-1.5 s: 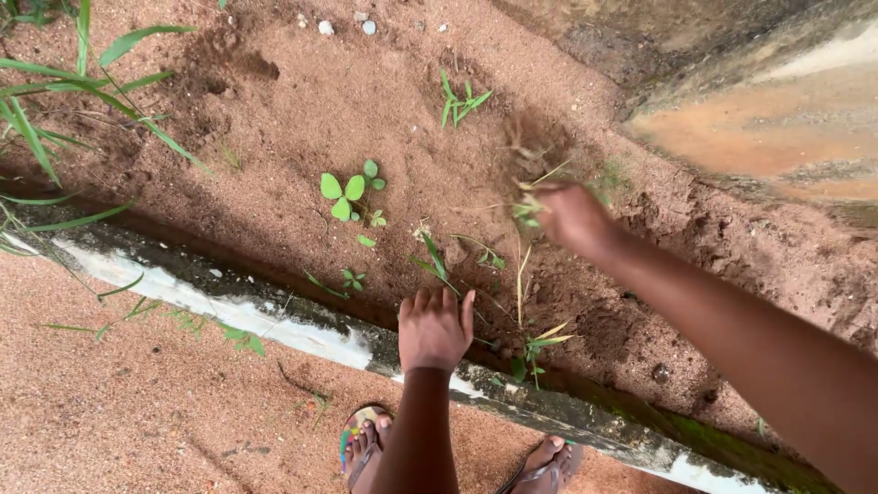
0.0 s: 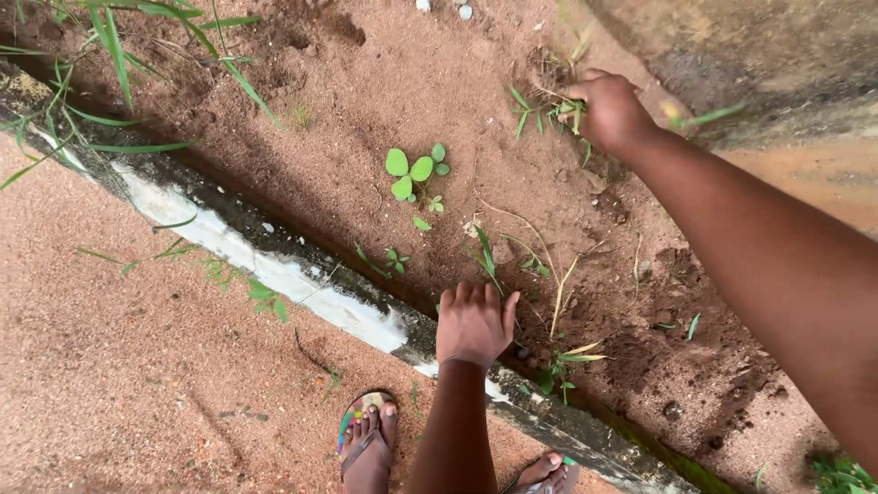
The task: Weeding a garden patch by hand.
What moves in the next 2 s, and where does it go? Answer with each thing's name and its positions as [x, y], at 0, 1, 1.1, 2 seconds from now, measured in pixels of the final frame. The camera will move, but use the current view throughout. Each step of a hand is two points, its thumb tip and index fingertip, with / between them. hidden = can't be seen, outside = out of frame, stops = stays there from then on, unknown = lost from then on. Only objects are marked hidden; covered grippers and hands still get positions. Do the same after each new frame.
bunch of weeds with roots: [576, 104] [610, 64] [629, 60] [601, 187]
small green grass tuft: [532, 113] [578, 110] [603, 107] hidden
right hand: [579, 113]/[570, 103] [595, 68]/[602, 54] [620, 68]/[634, 47] [594, 189]/[597, 175]

